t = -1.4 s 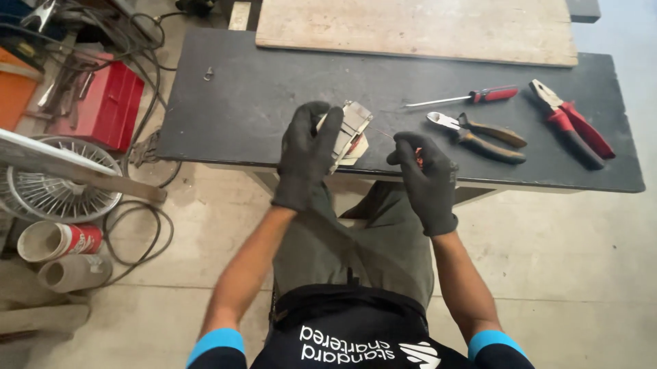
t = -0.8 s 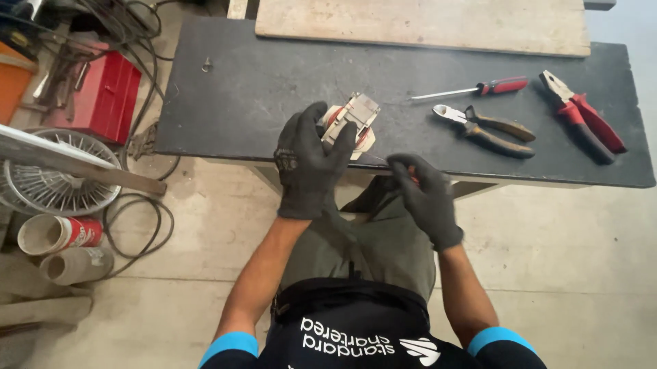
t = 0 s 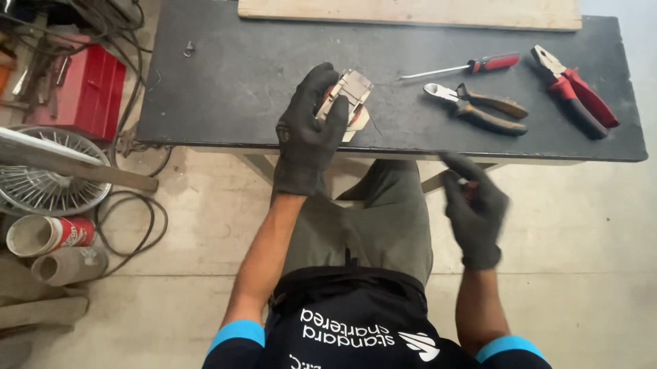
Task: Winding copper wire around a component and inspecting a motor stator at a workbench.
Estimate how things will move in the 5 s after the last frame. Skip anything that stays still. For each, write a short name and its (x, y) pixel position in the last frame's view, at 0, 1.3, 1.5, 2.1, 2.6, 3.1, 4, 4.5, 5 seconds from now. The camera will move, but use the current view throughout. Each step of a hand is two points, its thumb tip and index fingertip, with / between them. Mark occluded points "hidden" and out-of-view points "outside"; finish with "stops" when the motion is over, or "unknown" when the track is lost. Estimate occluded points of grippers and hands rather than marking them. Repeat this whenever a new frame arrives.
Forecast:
bundle of copper wire: (469, 189) (396, 137) (389, 123) (382, 118) (383, 120) hidden hidden (528, 292) (483, 279)
left hand: (338, 99)/(333, 75) (323, 105)/(316, 79) (322, 110)/(326, 81) (321, 108)/(316, 79) (319, 109)/(316, 76) (316, 111)/(312, 73) (320, 108)/(312, 76) (319, 99)/(325, 78) (317, 96)/(325, 75)
right hand: (448, 171)/(449, 152) (377, 125)/(384, 102) (370, 123)/(384, 92) (358, 103)/(363, 99) (356, 110)/(366, 105) (359, 109)/(366, 105) (434, 178)/(427, 184) (590, 254)/(570, 271) (528, 256)/(521, 253)

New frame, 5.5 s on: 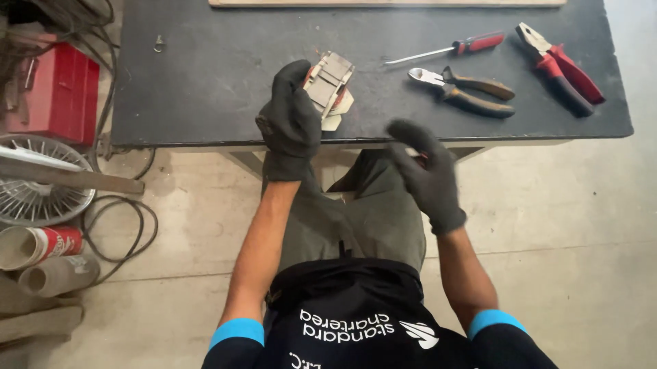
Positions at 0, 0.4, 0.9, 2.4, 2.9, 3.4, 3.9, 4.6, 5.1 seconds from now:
bundle of copper wire: (421, 160) (377, 180) (369, 168) (363, 171) (372, 161) (373, 168) (375, 157) (366, 160) (368, 164)
left hand: (299, 90)/(301, 67) (300, 97)/(295, 66) (300, 97)/(290, 66) (280, 104)/(282, 67) (301, 100)/(283, 77) (286, 99)/(286, 57) (283, 101)/(290, 63) (300, 95)/(298, 81) (293, 97)/(294, 113)
right hand: (392, 146)/(394, 126) (376, 117)/(341, 111) (355, 119)/(346, 102) (337, 110)/(339, 117) (351, 100)/(347, 104) (337, 110)/(336, 119) (343, 98)/(338, 94) (328, 104)/(325, 104) (346, 94)/(339, 92)

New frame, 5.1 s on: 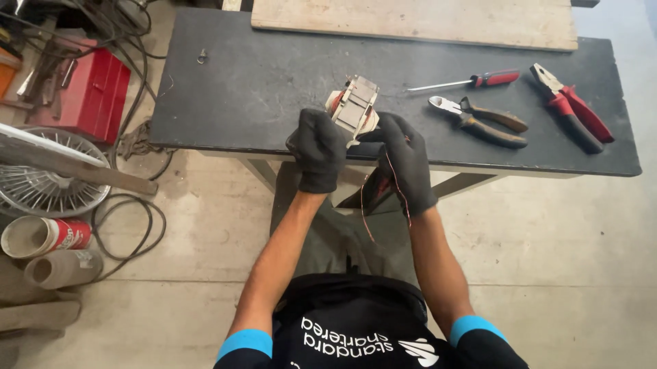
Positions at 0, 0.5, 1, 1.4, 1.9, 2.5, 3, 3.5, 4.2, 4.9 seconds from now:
left hand: (324, 112)/(323, 126) (321, 105)/(322, 134) (311, 109)/(323, 103) (313, 113)/(315, 84) (314, 112)/(324, 99) (318, 109)/(323, 79) (314, 111)/(323, 86) (315, 114)/(326, 91) (327, 112)/(330, 97) (187, 98)/(240, 33)
right hand: (374, 113)/(367, 110) (364, 125)/(366, 127) (374, 121)/(372, 126) (358, 120)/(355, 126) (357, 128)/(355, 128) (357, 127)/(357, 134) (371, 120)/(367, 124) (347, 114)/(349, 117) (361, 114)/(359, 119) (370, 122)/(368, 133)

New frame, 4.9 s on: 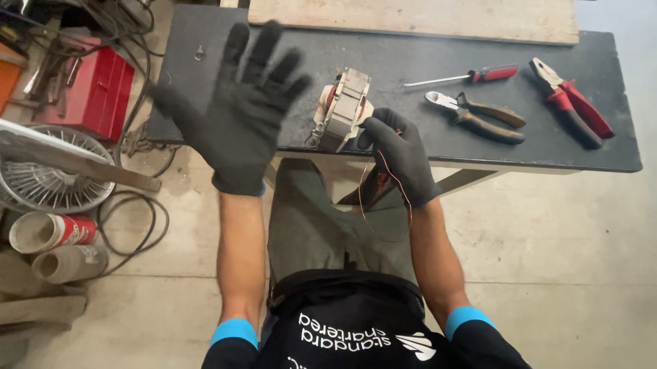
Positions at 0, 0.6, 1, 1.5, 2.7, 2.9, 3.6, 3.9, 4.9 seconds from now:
bundle of copper wire: (383, 177) (383, 177) (380, 178) (372, 181) (381, 165) (379, 161) (377, 164) (369, 165) (371, 176)
left hand: (182, 95)/(235, 31) (346, 149)/(325, 106) (350, 144)/(321, 119) (348, 142)/(327, 122) (347, 145)/(305, 94) (347, 145)/(304, 88) (349, 143)/(310, 84) (354, 145)/(316, 82) (356, 148)/(342, 111)
right hand: (365, 118)/(363, 129) (364, 121)/(362, 126) (352, 127)/(354, 126) (358, 118)/(357, 124) (373, 95)/(374, 96) (375, 101)/(371, 94) (364, 99)/(366, 89) (352, 101)/(356, 85) (355, 121)/(356, 100)

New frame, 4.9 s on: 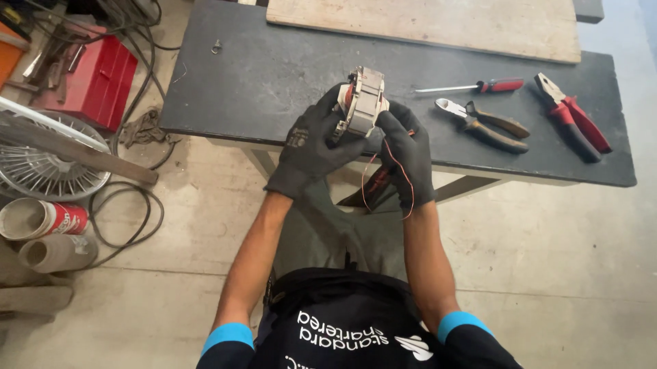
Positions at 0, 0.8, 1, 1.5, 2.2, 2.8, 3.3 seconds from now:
bundle of copper wire: (385, 176) (381, 161) (380, 157) (383, 156) (384, 159) (406, 177) (493, 259)
left hand: (373, 148)/(360, 111) (365, 143)/(333, 85) (362, 147)/(331, 87) (363, 145)/(331, 82) (368, 147)/(342, 79) (371, 143)/(347, 108) (367, 149)/(321, 109)
right hand: (373, 121)/(376, 101) (381, 107)/(374, 94) (388, 95)/(371, 91) (391, 90)/(380, 77) (360, 99)/(354, 86) (395, 131)/(384, 129) (503, 225)/(496, 211)

